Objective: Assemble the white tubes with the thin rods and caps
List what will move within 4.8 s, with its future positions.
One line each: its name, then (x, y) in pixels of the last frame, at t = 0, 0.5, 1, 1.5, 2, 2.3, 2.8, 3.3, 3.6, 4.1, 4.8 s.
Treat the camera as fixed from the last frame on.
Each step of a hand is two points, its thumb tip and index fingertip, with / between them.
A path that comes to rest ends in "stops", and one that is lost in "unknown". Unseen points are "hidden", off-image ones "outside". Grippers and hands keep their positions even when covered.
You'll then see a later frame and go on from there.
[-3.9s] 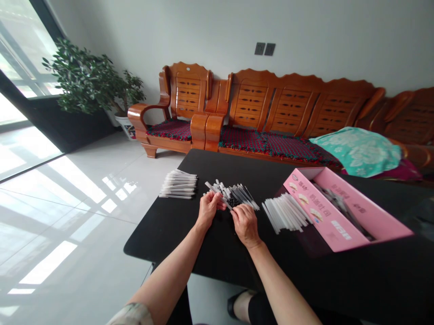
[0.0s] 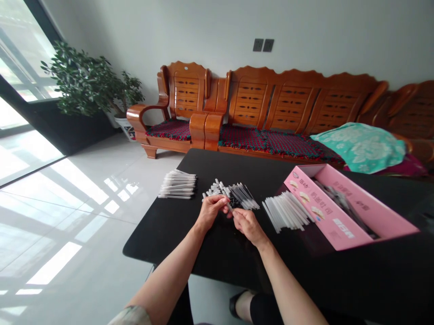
white tube: (233, 212) (241, 225) (244, 212) (299, 203) hidden hidden hidden hidden hidden hidden hidden
white tube: hidden hidden hidden hidden hidden hidden hidden (175, 198) (174, 203) (179, 207) (220, 201)
left hand: (228, 200)/(230, 202) (230, 202)/(233, 204) (219, 193)/(220, 192) (215, 195)/(215, 193) (215, 195)/(215, 193) (214, 196)/(215, 194) (188, 199)/(189, 196) (189, 202)/(189, 200) (189, 205)/(190, 203) (196, 206)/(199, 206) (232, 204)/(236, 200)
right hand: (235, 211)/(229, 219) (235, 212)/(226, 218) (241, 210)/(234, 203) (299, 205)/(297, 201) (266, 195)/(264, 193) (252, 206)/(251, 203) (254, 204)/(251, 203) (254, 204)/(252, 203) (254, 204)/(252, 204) (254, 204)/(251, 203) (238, 207)/(235, 208)

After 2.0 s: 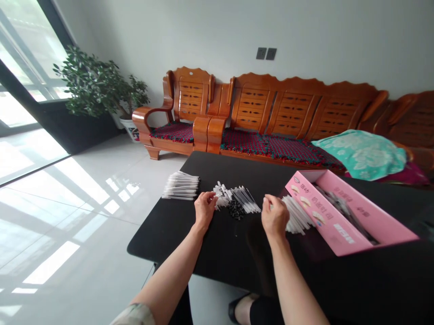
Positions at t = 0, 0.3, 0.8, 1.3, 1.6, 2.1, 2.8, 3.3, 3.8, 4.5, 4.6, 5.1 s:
white tube: hidden hidden hidden (178, 199) (177, 204) (182, 208) (222, 204) (219, 197) stops
left hand: (217, 198)/(217, 196) (217, 198)/(217, 197) (190, 201)/(191, 198) (191, 204)/(192, 202) (192, 206)/(193, 205) (198, 208)/(201, 208) (234, 207)/(238, 203) (221, 194)/(223, 198) stops
right hand: (268, 199)/(265, 197) (254, 209)/(252, 206) (255, 208)/(253, 206) (256, 208)/(253, 206) (255, 208)/(253, 207) (255, 208)/(253, 207) (239, 210)/(236, 211) stops

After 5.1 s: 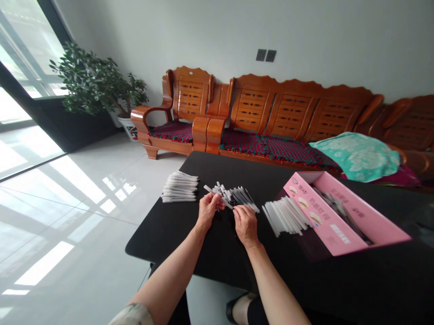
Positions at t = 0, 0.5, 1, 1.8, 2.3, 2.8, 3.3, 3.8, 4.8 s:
white tube: (218, 197) (218, 196) (213, 195) (212, 194) (225, 200) (229, 208) (230, 210) (234, 222) (294, 212)
left hand: (220, 194)/(222, 198) (220, 194)/(222, 198) (216, 192)/(218, 195) (215, 193)/(218, 194) (218, 194)/(221, 191) (226, 200)/(231, 197) (225, 199)/(227, 202) (228, 204)/(230, 207) (218, 197)/(216, 196)
right hand: (236, 211)/(233, 209) (236, 210)/(235, 211) (240, 207)/(239, 207) (259, 207)/(255, 209) (235, 210)/(232, 206) (234, 212)/(229, 209) (230, 212)/(229, 215) (232, 214)/(224, 223) (293, 209)/(291, 207)

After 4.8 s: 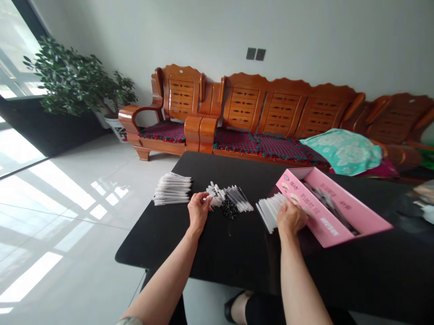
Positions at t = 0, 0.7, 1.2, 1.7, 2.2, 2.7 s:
white tube: hidden hidden hidden (175, 187) (196, 188) (219, 196)
left hand: (211, 197)/(210, 197) (211, 197)/(210, 196) (184, 186)/(189, 183) (185, 186)/(186, 187) (208, 188)/(210, 189) (224, 197)/(226, 195)
right hand: (285, 205)/(284, 203) (241, 199)/(239, 196) (238, 200)/(236, 199) (238, 201)/(236, 200) (239, 200)/(236, 198) (236, 201)/(232, 204)

